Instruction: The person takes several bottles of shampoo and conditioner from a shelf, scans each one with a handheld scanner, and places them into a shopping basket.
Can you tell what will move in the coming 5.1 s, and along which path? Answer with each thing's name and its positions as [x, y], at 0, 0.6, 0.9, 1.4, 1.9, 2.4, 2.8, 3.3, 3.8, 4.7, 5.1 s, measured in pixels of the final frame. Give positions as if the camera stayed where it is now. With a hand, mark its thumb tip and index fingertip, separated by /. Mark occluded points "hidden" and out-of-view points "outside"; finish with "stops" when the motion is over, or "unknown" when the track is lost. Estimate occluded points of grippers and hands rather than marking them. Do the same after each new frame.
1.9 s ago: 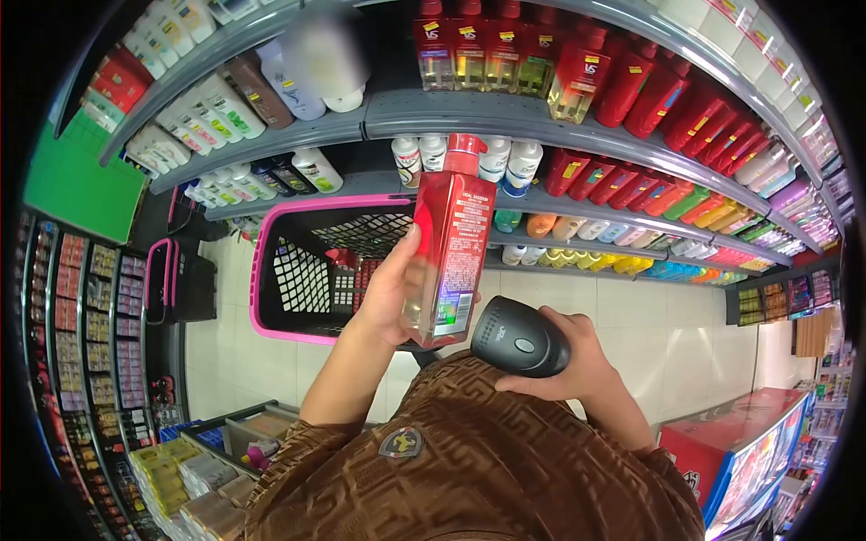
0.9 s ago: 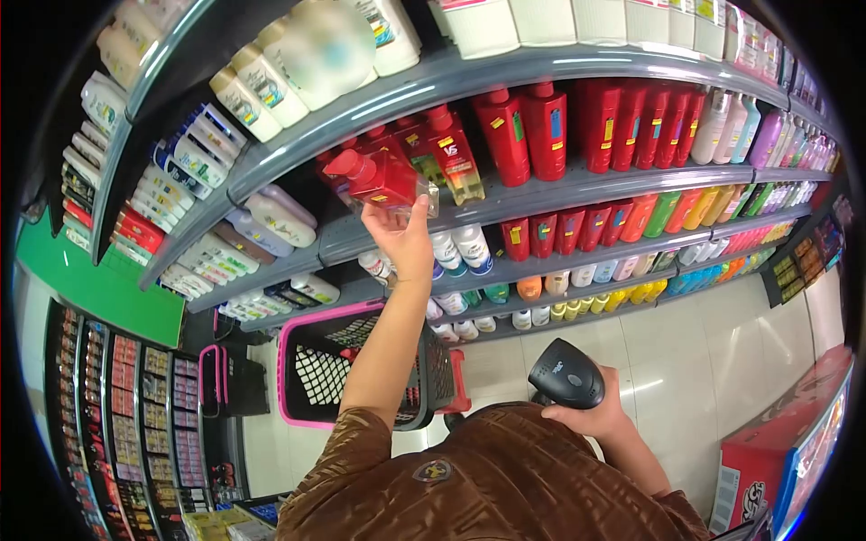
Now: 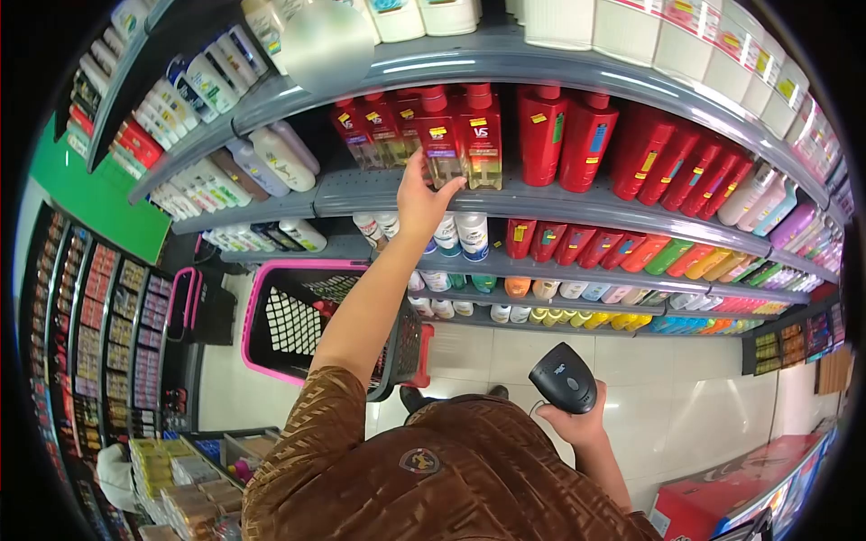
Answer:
red pump bottle with gold label: hidden [324, 310] [324, 310] [324, 310] [324, 310] [324, 310] [324, 310] [321, 308] [325, 319] [307, 308] [279, 308]
black handheld barcode scanner: [563, 379] [550, 381] [544, 388] [532, 401] [521, 403] [494, 406] [424, 388] [342, 385] [327, 374] [316, 316] [269, 363]
left hand: [462, 180]/[426, 147] [465, 184]/[429, 153] [460, 180]/[429, 148] [465, 182]/[430, 151] [457, 155]/[429, 153] [417, 177]/[404, 167] [335, 325]/[334, 320] [319, 311]/[312, 301] [325, 317]/[321, 312] [267, 333]/[276, 306] [254, 310]/[284, 313]
right hand: [532, 413]/[549, 379] [522, 412]/[537, 385] [515, 420]/[532, 391] [498, 431]/[519, 399] [486, 434]/[508, 404] [460, 432]/[485, 406] [395, 417]/[418, 386] [317, 406]/[346, 382] [304, 392]/[331, 373] [290, 338]/[312, 308] [264, 385]/[270, 354]

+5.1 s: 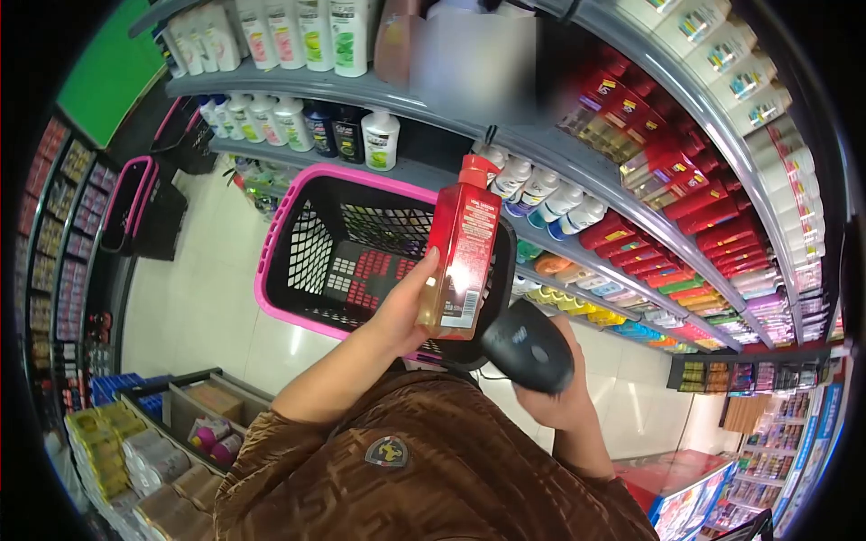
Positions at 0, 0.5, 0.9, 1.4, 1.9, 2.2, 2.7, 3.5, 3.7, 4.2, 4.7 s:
red pump bottle with gold label: [460, 253] [430, 260] [457, 267] [562, 262] [643, 156] [637, 138] [642, 151] [637, 144] [636, 143] [640, 151] [640, 151]
black handheld barcode scanner: [528, 348] [501, 359] [512, 358] [600, 360] [657, 368] [667, 369] [663, 366] [659, 370] [657, 374] [636, 375] [571, 351]
left hand: [428, 247]/[474, 262] [397, 254]/[447, 254] [424, 265]/[466, 264] [523, 258]/[550, 263] [644, 184]/[620, 148] [640, 166]/[619, 137] [636, 183]/[628, 142] [634, 182]/[617, 150] [633, 181]/[615, 151] [603, 191]/[597, 175] [439, 287]/[434, 272]
right hand: [512, 381]/[523, 334] [500, 387]/[509, 361] [515, 382]/[523, 356] [596, 383]/[608, 358] [652, 389]/[659, 372] [661, 392]/[666, 374] [658, 386]/[662, 371] [654, 389]/[660, 373] [652, 393]/[658, 378] [633, 396]/[637, 377] [566, 373]/[575, 354]

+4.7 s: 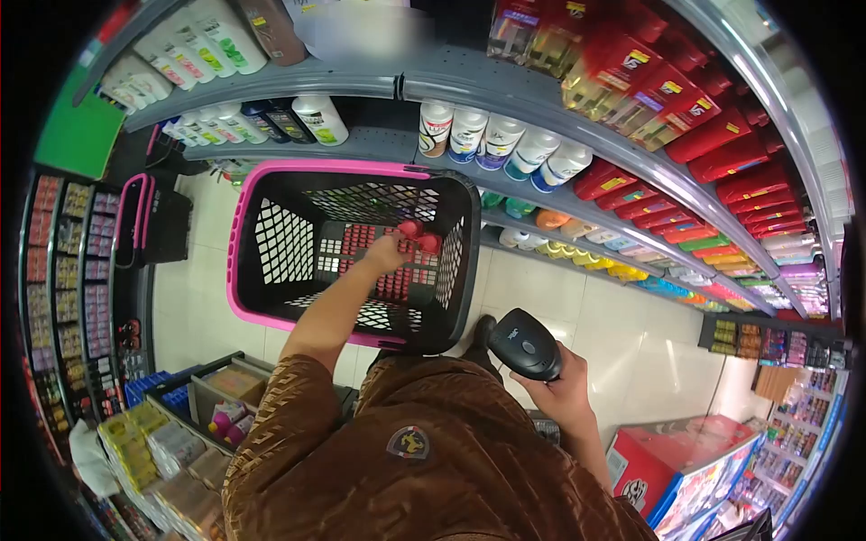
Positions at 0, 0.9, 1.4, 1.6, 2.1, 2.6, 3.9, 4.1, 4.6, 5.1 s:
red pump bottle with gold label: [428, 243] [395, 260] [343, 267] [348, 248] [401, 274] [517, 310] [570, 42] stops
black handheld barcode scanner: [525, 345] [492, 299] [426, 270] [424, 266] [482, 360] [577, 383] [661, 360] [654, 354] [635, 349] [629, 349]
left hand: [409, 258]/[405, 242] [397, 273]/[409, 251] [297, 231]/[294, 186] [335, 285]/[344, 234] [369, 243]/[431, 261] [474, 279]/[533, 285] [586, 85]/[545, 35] [578, 84]/[539, 37] [580, 86]/[536, 63] [585, 99]/[539, 60]
right hand: [515, 373]/[530, 349] [437, 329]/[464, 304] [371, 315]/[408, 255] [379, 307]/[409, 258] [475, 421]/[494, 355] [572, 434]/[592, 372] [659, 396]/[653, 360] [654, 391]/[645, 353] [633, 382]/[629, 346] [624, 382]/[622, 348]

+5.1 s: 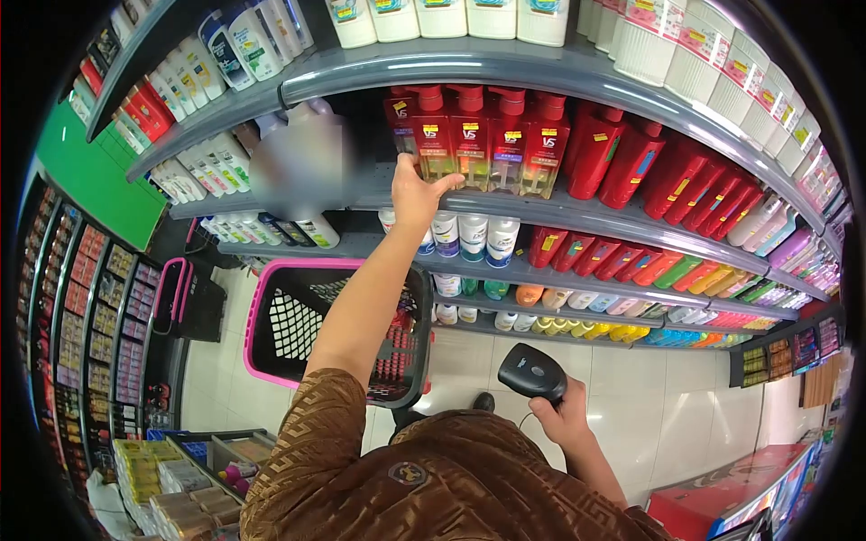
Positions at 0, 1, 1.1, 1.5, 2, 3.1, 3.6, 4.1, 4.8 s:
red pump bottle with green label: hidden [393, 317] [394, 319] [352, 314] [342, 330] [326, 328] [291, 302] [318, 213] [391, 140]
black handheld barcode scanner: [532, 375] [384, 401] [384, 402] [407, 368] [414, 345] [392, 400] [341, 399] [392, 410] [513, 393]
left hand: [461, 177]/[421, 160] [392, 328]/[398, 307] [393, 329]/[399, 310] [359, 322]/[365, 310] [310, 276]/[327, 263] [296, 332]/[333, 326] [279, 298]/[314, 304] [326, 238]/[329, 210] [415, 158]/[380, 140]
right hand: [525, 404]/[532, 377] [358, 416]/[391, 408] [356, 416]/[392, 409] [382, 387]/[402, 376] [373, 387]/[394, 332] [390, 432]/[392, 389] [330, 426]/[344, 392] [373, 429]/[390, 404] [492, 415]/[507, 389]

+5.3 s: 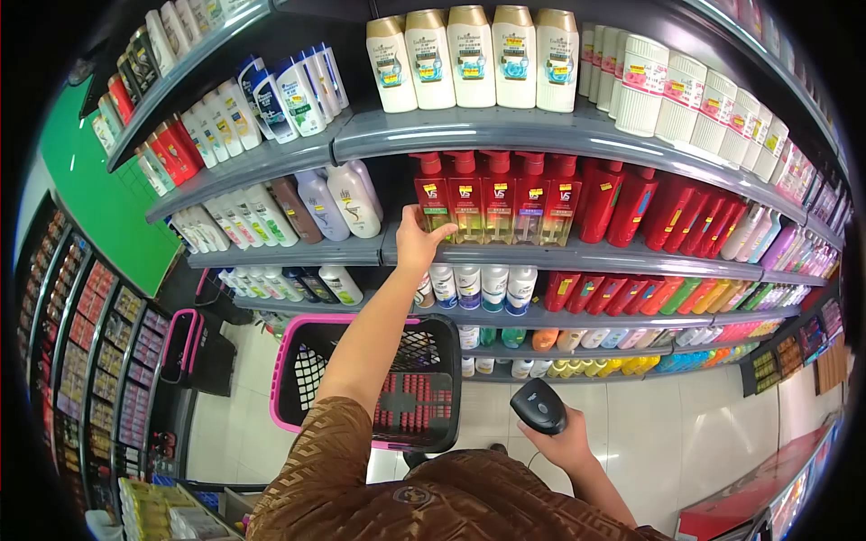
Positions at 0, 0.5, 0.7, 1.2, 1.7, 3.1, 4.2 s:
black handheld barcode scanner: [539, 407] [514, 414] [522, 415] [562, 415] [583, 416] [611, 425] [399, 459]
left hand: [454, 226]/[425, 210] [455, 227]/[425, 215] [456, 227]/[425, 218] [456, 227]/[424, 217] [576, 318]/[580, 292] [606, 229]/[581, 203] [368, 476]/[371, 466]
right hand: [522, 428]/[531, 408] [497, 433]/[507, 417] [505, 433]/[516, 416] [547, 432]/[558, 416] [576, 436]/[582, 417] [600, 438]/[604, 431] [400, 480]/[397, 456]

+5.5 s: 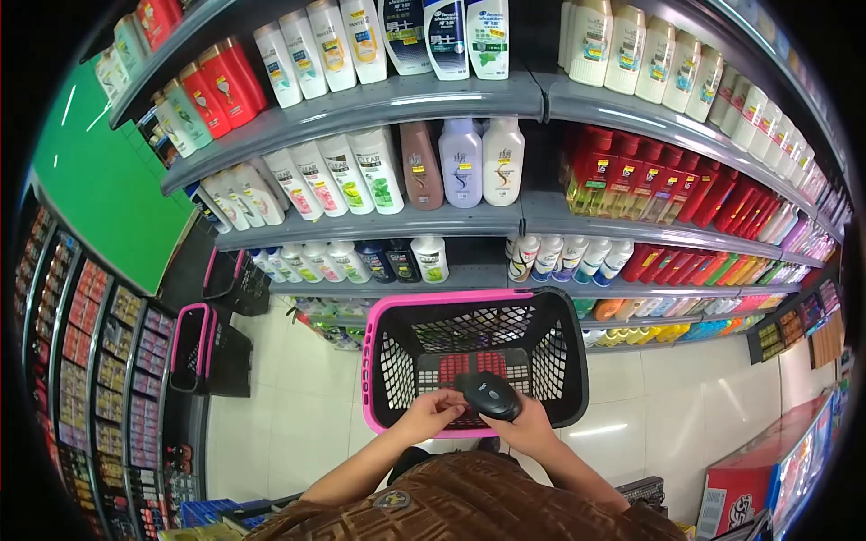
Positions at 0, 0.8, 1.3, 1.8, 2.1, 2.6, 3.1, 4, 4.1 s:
black handheld barcode scanner: [490, 396] [387, 393] [389, 406] [427, 419] [435, 417] [425, 418] stops
left hand: [461, 409]/[465, 400] [347, 379]/[351, 364] [377, 380]/[369, 343] [375, 376]/[368, 339] [376, 376]/[369, 338] [376, 375]/[372, 336] [376, 374]/[373, 336] [375, 372]/[372, 338] [373, 370]/[375, 344]
right hand: [484, 418]/[490, 397] [374, 407]/[390, 399] [372, 417]/[388, 413] [413, 428]/[425, 423] [423, 427]/[436, 422] [419, 433]/[431, 428] stops

